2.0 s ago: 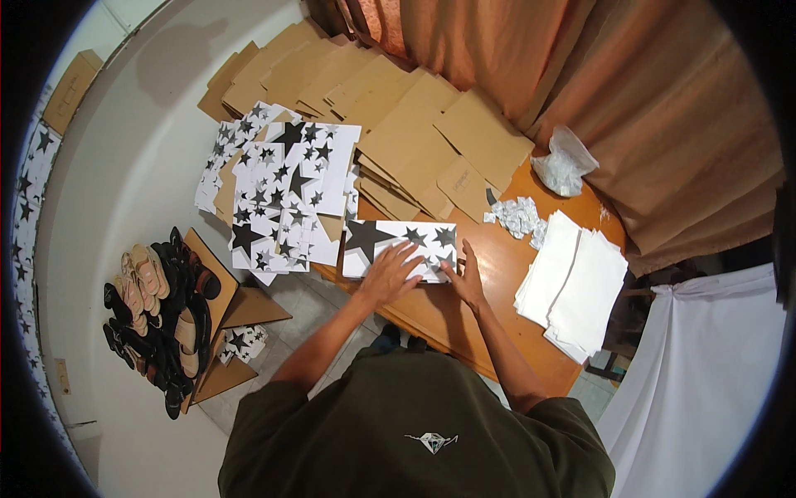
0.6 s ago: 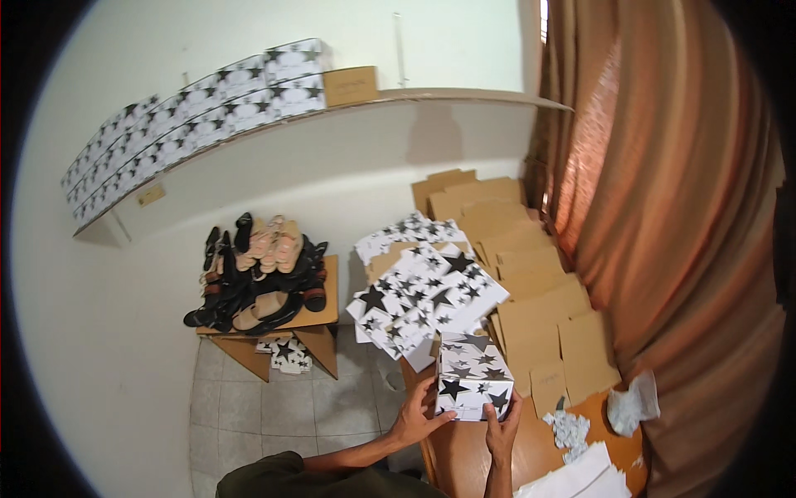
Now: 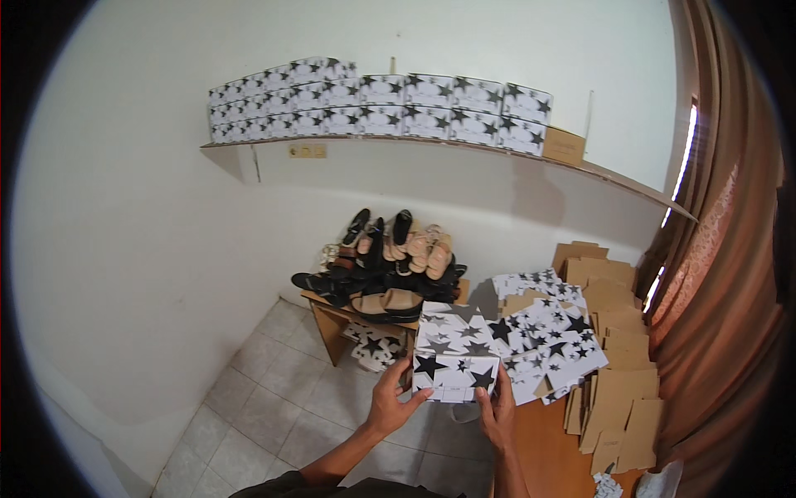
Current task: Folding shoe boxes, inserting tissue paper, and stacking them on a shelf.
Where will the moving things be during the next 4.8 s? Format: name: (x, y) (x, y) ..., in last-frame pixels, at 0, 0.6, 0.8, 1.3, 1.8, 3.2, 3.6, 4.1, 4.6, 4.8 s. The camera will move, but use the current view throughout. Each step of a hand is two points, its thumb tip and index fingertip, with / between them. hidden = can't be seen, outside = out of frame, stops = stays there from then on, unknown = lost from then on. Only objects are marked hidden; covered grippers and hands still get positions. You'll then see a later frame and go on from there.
white shoe box with black stars: (456, 354) (289, 244) (276, 205) (286, 105) (301, 72) (346, 59) (348, 63) stops
left hand: (430, 393)/(412, 358) (277, 285)/(259, 246) (260, 238)/(240, 202) (270, 131)/(243, 103) (282, 89)/(276, 72) (329, 73)/(327, 63) (334, 80)/(332, 69) (343, 93)/(338, 77) unknown
right hand: (479, 389)/(498, 362) (327, 282)/(349, 243) (314, 236)/(334, 198) (312, 122)/(321, 93) (307, 93)/(316, 63) (348, 71)/(362, 57) (351, 81)/(361, 65) (349, 90)/(354, 77) (350, 94)/(356, 77) (347, 106)/(355, 85)

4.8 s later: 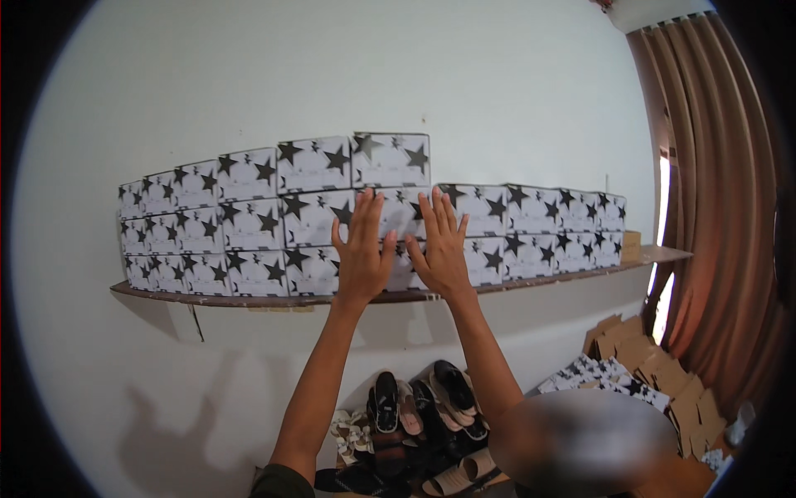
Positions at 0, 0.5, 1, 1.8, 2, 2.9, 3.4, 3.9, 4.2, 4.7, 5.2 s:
white shoe box with black stars: (634, 422) (634, 422) (634, 422) (634, 422) (634, 422) (627, 418) (639, 396) (682, 381) (717, 415) hidden hidden
left hand: (387, 232)/(375, 198) (465, 379)/(461, 350) (602, 465)/(601, 448) (629, 460)/(623, 451) (625, 441)/(618, 435) (615, 438)/(602, 433) (620, 409)/(603, 407) (663, 387)/(660, 386) (690, 413)/(681, 414) unknown
right hand: (408, 236)/(424, 196) (513, 384)/(536, 352) (632, 476)/(648, 459) (653, 469)/(661, 459) (650, 452)/(658, 443) (643, 436)/(651, 430) (655, 420)/(660, 414) (694, 415)/(701, 410) (722, 428)/(730, 424) unknown

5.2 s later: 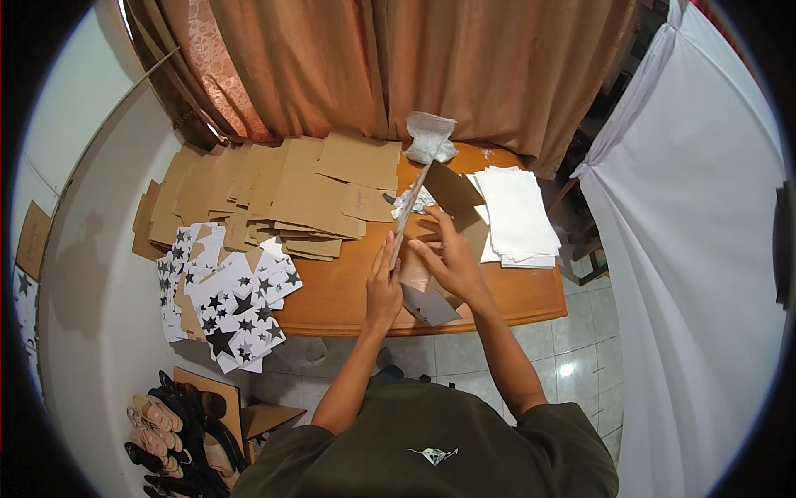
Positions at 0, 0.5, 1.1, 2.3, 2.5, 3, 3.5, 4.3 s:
white shoe box with black stars: (438, 243) (397, 230) (406, 215) (391, 255) (392, 259) (400, 253) (401, 262) (402, 255)
left hand: (399, 265)/(392, 234) (367, 241)/(372, 270) (377, 233)/(371, 224) (396, 292)/(373, 264) (391, 292)/(370, 268) (391, 280)/(369, 254) (403, 276)/(376, 249) (409, 281)/(381, 249)
right hand: (417, 246)/(428, 213) (428, 243)/(454, 224) (434, 221)/(427, 214) (405, 249)/(422, 234) (397, 257)/(418, 236) (401, 253)/(424, 241) (401, 274)/(424, 247) (400, 249)/(405, 210)

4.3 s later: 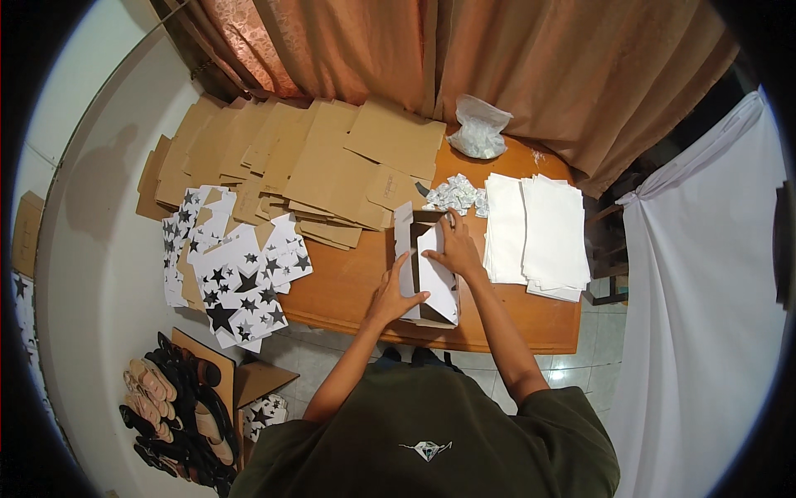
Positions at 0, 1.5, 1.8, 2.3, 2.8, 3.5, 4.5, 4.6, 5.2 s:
white shoe box with black stars: (427, 265) (429, 269) (429, 267) (428, 265) (427, 264) (409, 256) (410, 267) stops
left hand: (428, 295)/(404, 252) (431, 289)/(419, 255) (431, 291)/(420, 259) (430, 289)/(417, 255) (429, 289)/(413, 256) (407, 280)/(390, 246) (417, 290)/(399, 258) stops
right hand: (425, 254)/(439, 213) (442, 274)/(462, 258) (443, 272)/(461, 258) (445, 300)/(453, 276) (448, 305)/(457, 282) (451, 271)/(438, 275) (428, 321)/(432, 305) (427, 313)/(434, 304) (430, 294)/(439, 293)

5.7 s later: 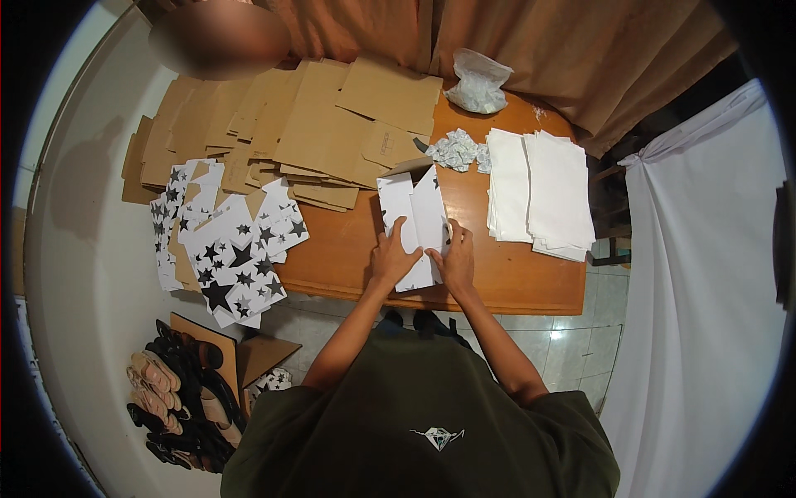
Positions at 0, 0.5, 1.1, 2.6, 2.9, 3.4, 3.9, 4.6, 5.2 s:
white shoe box with black stars: (413, 228) (433, 227) (430, 225) (424, 234) (423, 234) (424, 241) (423, 234) (429, 196) (426, 205)
left hand: (420, 251)/(403, 217) (424, 238)/(393, 199) (425, 233)/(431, 184) (438, 229)/(438, 215) (439, 229)/(439, 214) (452, 258)/(439, 221) (443, 265)/(447, 225) (379, 177)/(385, 176) (364, 222)/(365, 231)
right hand: (430, 249)/(447, 225) (445, 250)/(458, 235) (498, 229)/(506, 205) (456, 261)/(456, 236) (455, 263)/(455, 237) (453, 258)/(461, 233) (459, 248)/(481, 219) (471, 242)/(490, 222) (449, 270)/(442, 253)

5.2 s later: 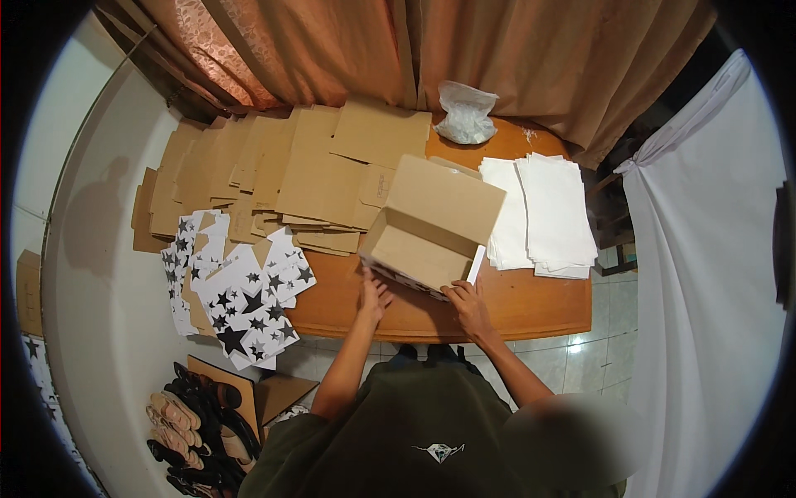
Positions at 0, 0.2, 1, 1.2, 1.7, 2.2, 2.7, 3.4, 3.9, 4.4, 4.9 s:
white shoe box with black stars: (425, 243) (427, 251) (432, 256) (432, 255) (432, 256) (434, 248) (433, 251) (431, 264) stops
left hand: (367, 264)/(370, 272) (359, 261)/(348, 264) (400, 289)/(378, 260) (398, 285)/(379, 259) (396, 280)/(379, 257) (415, 197)/(412, 167) (419, 208)/(414, 191) (423, 292)/(421, 273) (421, 290)/(424, 278) (420, 292)/(424, 280) (423, 296)/(426, 283)
right hand: (452, 304)/(444, 289) (463, 303)/(454, 293) (469, 283)/(488, 267) (468, 281)/(486, 269) (471, 282)/(484, 269) (453, 210)/(460, 175) (457, 205)/(453, 187) (453, 287)/(457, 275) (452, 297)/(451, 278) (446, 297)/(446, 282) (446, 299)/(443, 287)

